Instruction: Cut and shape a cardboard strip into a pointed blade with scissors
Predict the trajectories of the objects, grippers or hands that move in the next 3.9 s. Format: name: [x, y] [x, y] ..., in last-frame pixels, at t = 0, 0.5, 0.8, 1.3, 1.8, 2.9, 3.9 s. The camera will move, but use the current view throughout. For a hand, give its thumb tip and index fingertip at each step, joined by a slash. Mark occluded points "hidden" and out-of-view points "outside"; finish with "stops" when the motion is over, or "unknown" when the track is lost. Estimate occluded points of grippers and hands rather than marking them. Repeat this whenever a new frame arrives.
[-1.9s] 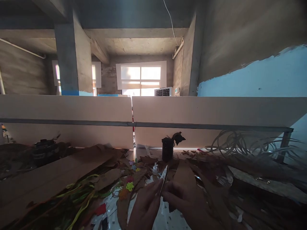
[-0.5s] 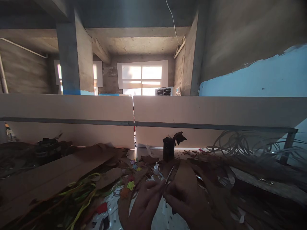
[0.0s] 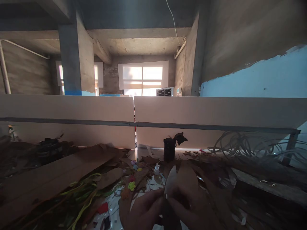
pointed cardboard blade with white tip: [168, 199] [168, 204] stops
left hand: [166, 196]/[171, 190] [169, 199]/[173, 201] [169, 203]/[173, 204] [166, 203]/[171, 207] [168, 204]/[172, 217] [164, 204]/[172, 218] [165, 211]/[177, 206]
right hand: [172, 199]/[173, 207] [171, 201]/[170, 209] [170, 203]/[170, 210] [173, 205]/[170, 211] [171, 203]/[170, 210] stops

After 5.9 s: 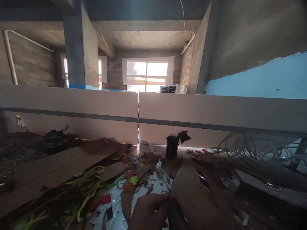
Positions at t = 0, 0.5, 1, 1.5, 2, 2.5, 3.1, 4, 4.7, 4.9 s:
pointed cardboard blade with white tip: [176, 204] [176, 204] [174, 194] [172, 190] [172, 195] [166, 185] [167, 186] [167, 184] [166, 189] [160, 190]
left hand: [173, 203]/[182, 210] [173, 204]/[182, 205] [174, 195]/[178, 189] [173, 196]/[169, 192] [171, 191]/[167, 191] [166, 190]/[164, 190] [169, 190]/[165, 191] [168, 190]/[165, 191] [165, 188]/[165, 188] [160, 182]/[160, 183]

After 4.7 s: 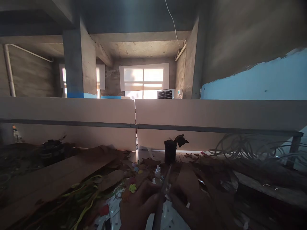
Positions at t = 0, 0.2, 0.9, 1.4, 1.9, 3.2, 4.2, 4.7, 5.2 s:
pointed cardboard blade with white tip: [162, 195] [157, 197] [156, 197] [165, 199] [166, 197] [166, 191] [170, 209] [172, 210] [172, 213]
left hand: [161, 194]/[162, 194] [157, 189]/[157, 190] [158, 186]/[158, 188] [166, 200]/[165, 189] [167, 200]/[165, 184] [166, 198]/[166, 188] [168, 204]/[175, 208] [167, 203]/[173, 208] [168, 203]/[170, 208]
right hand: [176, 191]/[180, 200] [179, 189]/[181, 193] [181, 182]/[177, 182] [169, 199]/[170, 205] [172, 193]/[176, 203] [167, 195]/[168, 202] [171, 204]/[174, 215] [176, 203]/[180, 214] [177, 202]/[178, 209]

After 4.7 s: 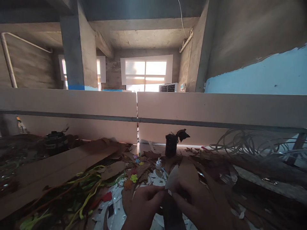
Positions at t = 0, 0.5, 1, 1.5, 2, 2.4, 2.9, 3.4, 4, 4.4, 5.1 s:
pointed cardboard blade with white tip: [172, 199] [172, 201] [172, 202] [169, 200] [167, 198] [167, 198] [170, 198] [173, 195] [168, 181] stops
left hand: [168, 192]/[173, 198] [168, 192]/[170, 198] [166, 192]/[168, 195] [165, 187]/[166, 193] [162, 184]/[164, 190] [161, 183]/[163, 189] [167, 191]/[169, 197] [170, 189]/[174, 188] [168, 185]/[169, 171] [165, 189]/[166, 173] [166, 190]/[167, 174]
right hand: [176, 192]/[180, 203] [178, 192]/[178, 199] [177, 190]/[178, 195] [178, 183]/[180, 188] [185, 173]/[187, 180] [177, 182]/[179, 186] [170, 191]/[170, 197] [173, 185]/[174, 194] [172, 181]/[170, 186] [168, 183]/[167, 189] [167, 183]/[168, 190]

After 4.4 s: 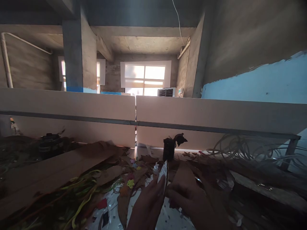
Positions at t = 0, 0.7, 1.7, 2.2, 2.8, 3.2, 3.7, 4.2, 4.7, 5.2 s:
pointed cardboard blade with white tip: [164, 185] [164, 185] [165, 188] [172, 196] [172, 200] stops
left hand: [162, 196]/[164, 178] [163, 196]/[165, 180] [166, 193]/[168, 181] [174, 189]/[177, 191] [172, 189]/[178, 192] [172, 192]/[178, 198] [169, 191]/[176, 200] [169, 191]/[177, 198] [169, 192]/[178, 195] [171, 193]/[178, 200]
right hand: [166, 189]/[165, 196] [165, 189]/[166, 196] [167, 191]/[168, 199] [178, 189]/[178, 193] [178, 187]/[179, 197] [179, 190]/[177, 198] [180, 191]/[177, 195] [180, 191]/[179, 198] stops

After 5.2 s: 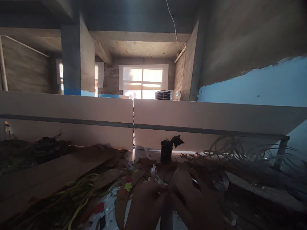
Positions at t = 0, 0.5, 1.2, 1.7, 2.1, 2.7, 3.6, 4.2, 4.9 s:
pointed cardboard blade with white tip: [166, 202] [167, 202] [166, 201] [168, 201] [169, 198] [166, 194] [171, 195] stops
left hand: [167, 194]/[173, 201] [166, 193]/[175, 194] [165, 193]/[174, 197] [166, 193]/[174, 191] [173, 190]/[172, 185] [172, 190]/[169, 182] [171, 189]/[172, 193] [167, 190]/[175, 191] [165, 189]/[173, 192]
right hand: [174, 192]/[176, 197] [174, 191]/[175, 197] [174, 192]/[175, 197] [173, 191]/[176, 195] [175, 187]/[176, 194] [171, 185]/[171, 190] [174, 186]/[173, 193] [175, 190]/[173, 192] [173, 190]/[172, 193]

